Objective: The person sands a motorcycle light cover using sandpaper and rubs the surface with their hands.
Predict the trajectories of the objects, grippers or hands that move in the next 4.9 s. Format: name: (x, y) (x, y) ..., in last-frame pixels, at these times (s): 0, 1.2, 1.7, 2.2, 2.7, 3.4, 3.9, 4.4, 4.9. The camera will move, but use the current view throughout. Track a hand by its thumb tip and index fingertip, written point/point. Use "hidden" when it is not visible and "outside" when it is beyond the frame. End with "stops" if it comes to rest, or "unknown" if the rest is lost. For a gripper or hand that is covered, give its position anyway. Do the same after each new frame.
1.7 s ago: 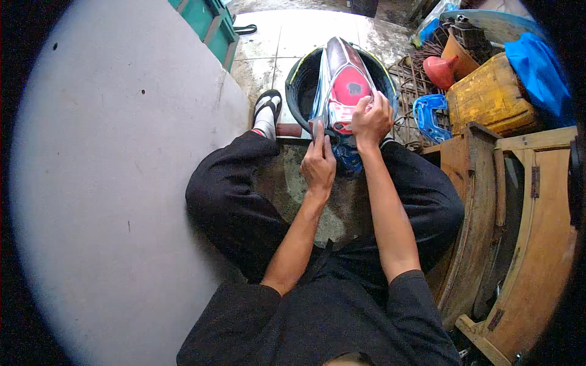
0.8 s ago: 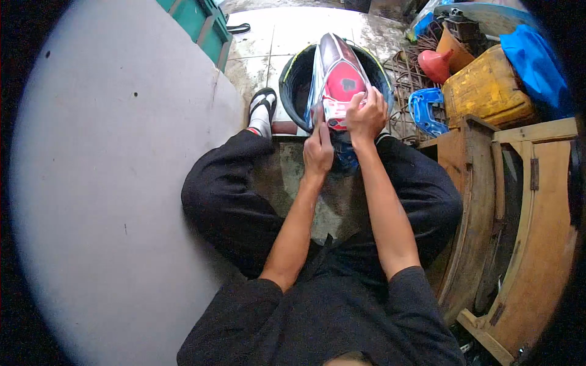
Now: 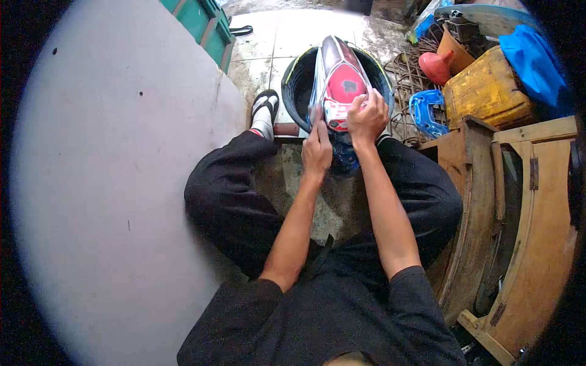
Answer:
folded piece of sandpaper: (316, 115) (308, 129) (307, 124) (307, 121) (316, 120) (323, 100) (318, 87) (325, 85) (319, 90)
left hand: (322, 125)/(317, 109) (302, 130)/(304, 115) (303, 129)/(305, 115) (307, 129)/(306, 115) (318, 126)/(322, 122) (331, 109)/(323, 97) (330, 95)/(321, 84) (334, 97)/(325, 83) (328, 100)/(322, 87)

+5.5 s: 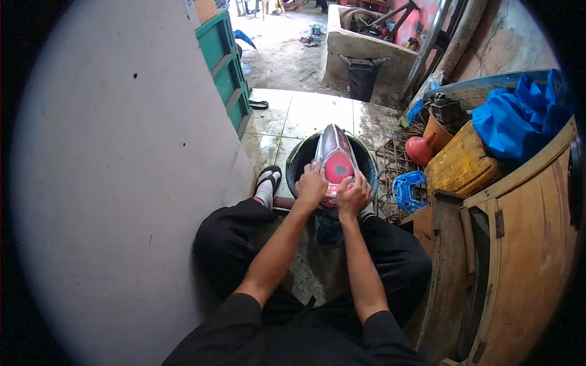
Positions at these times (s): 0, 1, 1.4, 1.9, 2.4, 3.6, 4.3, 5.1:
left hand: (323, 170)/(319, 163) (329, 160)/(324, 154) (337, 176)/(333, 161) (331, 185)/(324, 170) (333, 183)/(327, 167) (334, 192)/(328, 176) (324, 197)/(319, 183) (330, 193)/(326, 178)

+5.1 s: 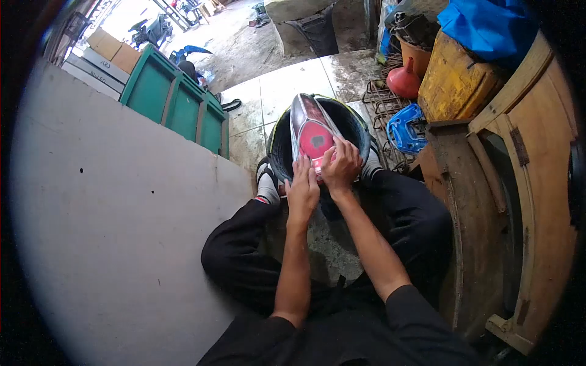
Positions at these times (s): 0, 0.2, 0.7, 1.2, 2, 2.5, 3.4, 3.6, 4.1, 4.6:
left hand: (313, 170)/(305, 155) (311, 125)/(301, 113) (318, 175)/(310, 160) (310, 137)/(303, 123) (305, 155)/(298, 142) (317, 146)/(306, 131) (339, 159)/(325, 139) (344, 178)/(329, 159) (349, 169)/(325, 149) (337, 135)/(307, 120)
right hand: (333, 147)/(337, 137) (333, 147)/(337, 136) (334, 146)/(337, 138) (337, 145)/(339, 137) (337, 147)/(337, 139) (338, 147)/(337, 139) (361, 146)/(357, 141) stops

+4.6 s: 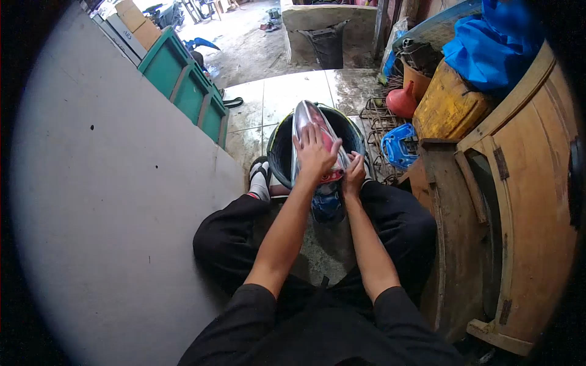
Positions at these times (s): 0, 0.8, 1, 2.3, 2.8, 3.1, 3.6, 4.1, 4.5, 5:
left hand: (338, 141)/(312, 125) (344, 179)/(319, 158) (344, 157)/(317, 143) (342, 150)/(320, 133) (346, 175)/(324, 155) (338, 129)/(311, 117) (339, 161)/(314, 148) (340, 177)/(315, 162) (331, 139)/(307, 124) (330, 138)/(308, 125)

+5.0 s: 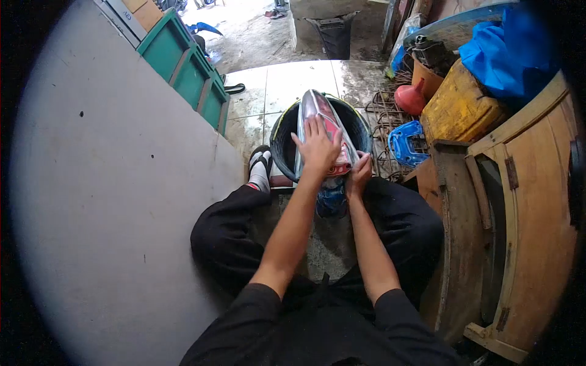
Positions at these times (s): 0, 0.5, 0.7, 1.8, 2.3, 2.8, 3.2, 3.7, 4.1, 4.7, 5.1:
left hand: (339, 131)/(316, 116) (343, 170)/(320, 151) (340, 135)/(319, 118) (348, 172)/(324, 153) (344, 150)/(321, 131) (338, 119)/(318, 108) (345, 146)/(322, 128) (346, 167)/(324, 149) (343, 135)/(321, 118) (336, 133)/(314, 116) (343, 142)/(323, 125)

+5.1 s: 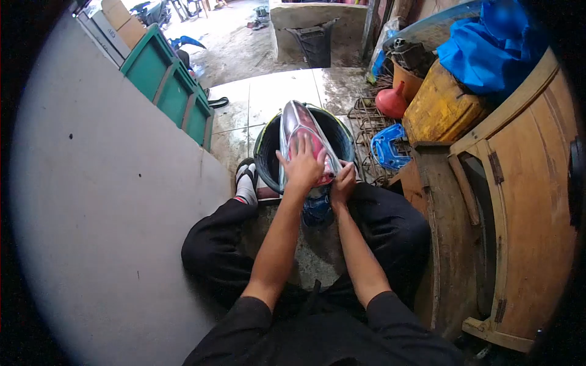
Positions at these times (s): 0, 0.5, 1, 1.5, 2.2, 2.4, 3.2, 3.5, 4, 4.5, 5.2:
left hand: (324, 151)/(304, 136) (331, 176)/(309, 159) (336, 172)/(317, 153) (341, 151)/(322, 132) (341, 165)/(329, 146) (340, 170)/(325, 151) (327, 148)/(308, 132) (330, 167)/(310, 148) (320, 136)/(299, 121) (323, 139)/(302, 124) (323, 132)/(304, 120)

